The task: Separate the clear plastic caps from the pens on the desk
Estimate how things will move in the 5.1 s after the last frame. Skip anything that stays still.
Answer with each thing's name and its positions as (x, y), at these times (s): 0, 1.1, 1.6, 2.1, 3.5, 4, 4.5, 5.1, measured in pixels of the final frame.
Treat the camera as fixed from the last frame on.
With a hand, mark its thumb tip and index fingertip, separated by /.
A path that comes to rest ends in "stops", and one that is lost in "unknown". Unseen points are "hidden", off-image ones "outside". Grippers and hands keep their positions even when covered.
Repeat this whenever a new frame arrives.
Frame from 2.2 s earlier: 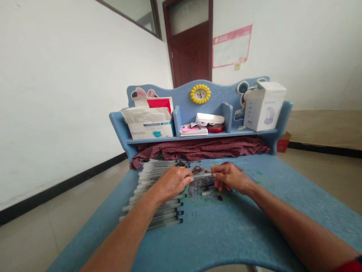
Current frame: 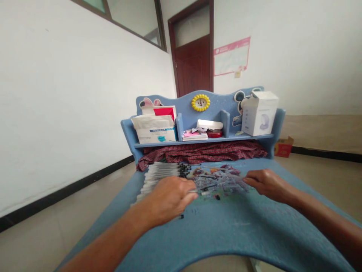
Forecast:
translucent plastic pen: hidden hidden (161, 236) (183, 206) (201, 175) stops
left hand: (192, 194)/(188, 200) (169, 207)/(170, 210) (171, 205)/(173, 209) (185, 197)/(182, 200) (197, 178)/(198, 182) stops
right hand: (246, 179)/(254, 189) (206, 179)/(210, 185) (188, 232)/(193, 222) (191, 208)/(193, 209) (211, 170)/(216, 180) (210, 171)/(213, 174) (211, 168)/(212, 175) (213, 170)/(215, 169)

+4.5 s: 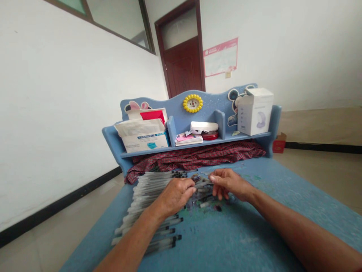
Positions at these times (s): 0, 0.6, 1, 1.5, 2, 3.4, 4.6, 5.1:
translucent plastic pen: (201, 185) (200, 185) (194, 185) (189, 181) (202, 187) (263, 213) hidden hidden
left hand: (195, 189)/(196, 193) (194, 189)/(196, 194) (188, 189)/(189, 194) (182, 185)/(182, 190) (197, 195)/(199, 196) (171, 253)/outside (174, 211)/(177, 215) (197, 203)/(196, 205)
right hand: (209, 176)/(211, 184) (211, 178)/(215, 177) (217, 176)/(219, 172) (223, 180)/(220, 178) (209, 184)/(209, 189) (289, 229)/(296, 235) (211, 190)/(215, 195) (201, 194)/(210, 208)

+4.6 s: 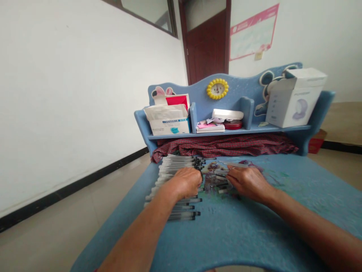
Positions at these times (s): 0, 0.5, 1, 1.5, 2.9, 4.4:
left hand: (193, 188)/(196, 192) (216, 185)/(215, 187) (213, 176)/(211, 174) (216, 179)/(213, 181) (212, 177)/(211, 179) (213, 175)/(212, 180)
right hand: (230, 176)/(233, 182) (221, 177)/(228, 192) (231, 168)/(236, 178) (234, 171)/(237, 182) (230, 169)/(233, 177) (233, 172)/(235, 172)

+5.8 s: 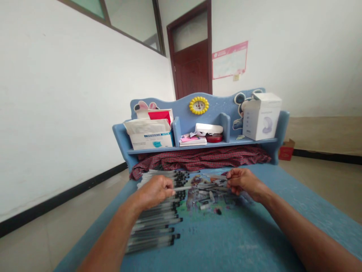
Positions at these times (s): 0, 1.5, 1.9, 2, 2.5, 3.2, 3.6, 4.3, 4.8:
translucent plastic pen: (179, 189) (205, 222) (263, 204) (242, 199) (224, 191) hidden hidden hidden hidden
translucent plastic pen: hidden hidden hidden hidden hidden hidden hidden (196, 193) (204, 185)
left hand: (175, 193)/(170, 198) (189, 236)/(179, 244) (144, 256)/(147, 258) (167, 241)/(162, 247) (211, 204)/(208, 198) (167, 207)/(171, 205) (169, 204)/(169, 208) (192, 199)/(194, 203) (202, 189)/(204, 186)
right hand: (228, 183)/(228, 179) (228, 223)/(241, 237) (275, 214)/(287, 228) (262, 206)/(271, 217) (232, 191)/(237, 193) (207, 191)/(213, 194) (208, 192)/(213, 197) (199, 198)/(203, 205) (209, 183)/(215, 195)

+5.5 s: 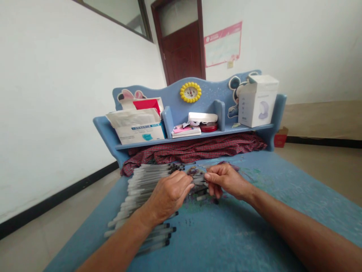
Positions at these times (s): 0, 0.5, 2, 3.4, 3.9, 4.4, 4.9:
translucent plastic pen: (197, 180) (196, 181) (196, 184) (196, 184) (188, 180) (182, 178) (197, 187)
left hand: (192, 185)/(192, 187) (190, 185)/(190, 188) (191, 188)/(190, 190) (190, 188)/(189, 191) (184, 184)/(181, 187) (177, 182)/(175, 185) (190, 193)/(191, 193)
right hand: (203, 176)/(211, 186) (203, 176)/(209, 186) (201, 175)/(204, 186) (204, 179)/(209, 176) (214, 171)/(217, 167) (225, 177)/(223, 175) (206, 182)/(206, 184)

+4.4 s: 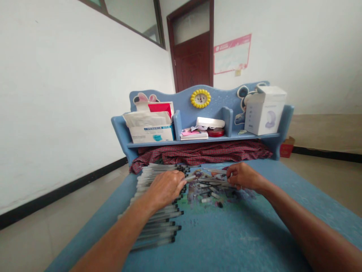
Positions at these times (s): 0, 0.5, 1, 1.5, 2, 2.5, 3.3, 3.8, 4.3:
translucent plastic pen: (189, 178) (204, 188) (200, 179) (208, 193) (214, 184) (217, 178) hidden hidden hidden
left hand: (184, 181)/(182, 184) (197, 193)/(197, 193) (190, 183)/(191, 184) (197, 195)/(190, 204) (182, 202)/(178, 212) (211, 209)/(210, 202) (163, 196)/(167, 196) (162, 194)/(166, 197) (164, 187)/(168, 190)
right hand: (230, 181)/(228, 179) (213, 183)/(212, 186) (215, 181)/(220, 188) (225, 198)/(237, 209) unknown

